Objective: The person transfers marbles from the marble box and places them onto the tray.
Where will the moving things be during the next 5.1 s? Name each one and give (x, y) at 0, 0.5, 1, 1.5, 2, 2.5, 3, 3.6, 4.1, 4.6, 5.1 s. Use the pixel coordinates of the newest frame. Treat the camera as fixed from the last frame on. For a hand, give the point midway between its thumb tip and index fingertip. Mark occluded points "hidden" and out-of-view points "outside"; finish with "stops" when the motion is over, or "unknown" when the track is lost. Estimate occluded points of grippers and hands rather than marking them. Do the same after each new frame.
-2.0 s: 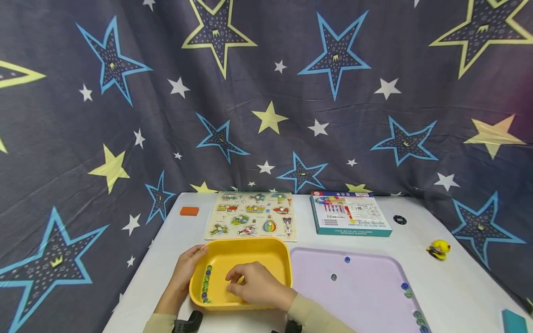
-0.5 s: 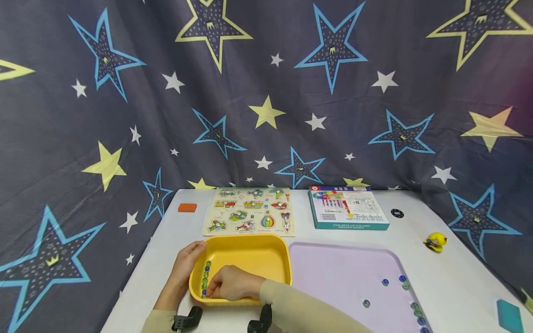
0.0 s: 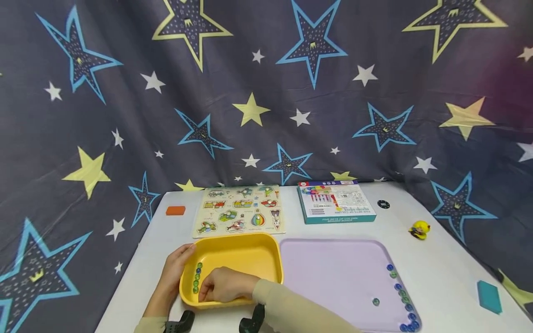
green glass marble: hidden hidden (217, 263) (275, 250) (299, 257) (304, 258) (309, 272) stops
right hand: (210, 304) (210, 302) (232, 266) (293, 247) (315, 255) (316, 256) (317, 244) (243, 267) (215, 297) (205, 303) (205, 304)

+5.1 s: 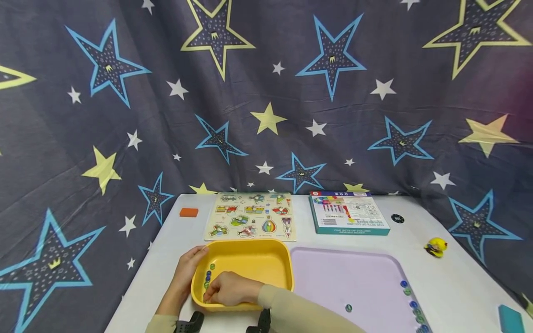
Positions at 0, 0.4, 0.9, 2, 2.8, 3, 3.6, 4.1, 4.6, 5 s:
green glass marble: hidden hidden (223, 273) (316, 252) (312, 261) (313, 261) (321, 268) (334, 279) stops
right hand: (214, 304) (213, 305) (233, 279) (324, 254) (321, 264) (321, 264) (285, 254) (238, 272) (220, 290) (214, 301)

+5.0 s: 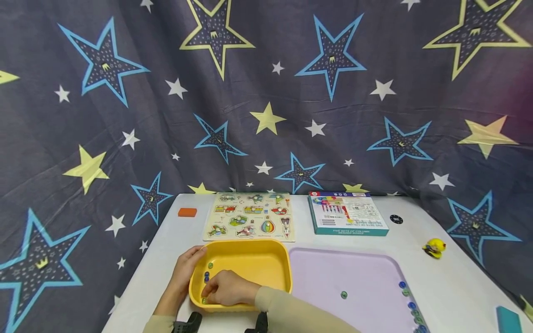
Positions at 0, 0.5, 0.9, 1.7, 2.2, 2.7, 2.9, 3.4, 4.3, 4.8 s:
green glass marble: hidden hidden (218, 287) (291, 249) (305, 258) (310, 261) (311, 261) (314, 264) (323, 274) (323, 274)
right hand: (212, 302) (212, 306) (226, 288) (299, 252) (314, 261) (318, 262) (318, 262) (310, 251) (228, 290) (218, 303)

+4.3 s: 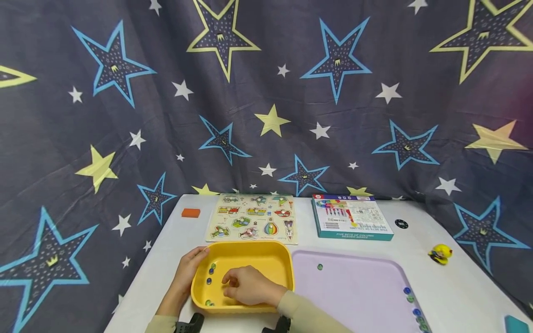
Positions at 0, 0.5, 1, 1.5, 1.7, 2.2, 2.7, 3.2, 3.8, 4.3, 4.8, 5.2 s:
blue glass marble: hidden hidden hidden hidden hidden hidden (296, 257) (308, 265) (313, 265) (319, 273) (329, 289) (329, 289)
right hand: (231, 291) (220, 304) (218, 307) (218, 309) (220, 306) (263, 273) (305, 260) (318, 268) (320, 266) (293, 261) (271, 261) (236, 287)

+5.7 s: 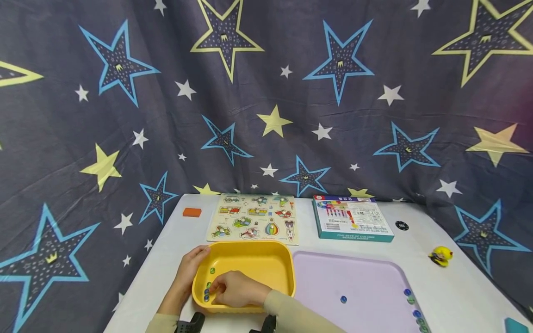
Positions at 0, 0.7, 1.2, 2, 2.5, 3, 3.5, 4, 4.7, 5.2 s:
blue glass marble: (207, 292) hidden hidden (308, 251) (317, 261) (319, 263) stops
right hand: (218, 301) (214, 306) (225, 288) (315, 255) (325, 266) (327, 268) (327, 255) (274, 262) (222, 300) (217, 304)

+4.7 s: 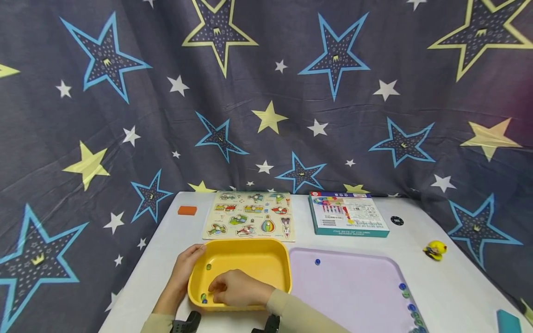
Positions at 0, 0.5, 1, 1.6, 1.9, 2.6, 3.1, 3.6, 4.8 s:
green glass marble: (203, 296) (203, 296) (203, 296) hidden hidden hidden (286, 253) (307, 266) (318, 286)
right hand: (218, 299) (212, 304) (214, 297) (210, 304) (209, 305) (237, 276) (291, 255) (315, 268) (240, 274)

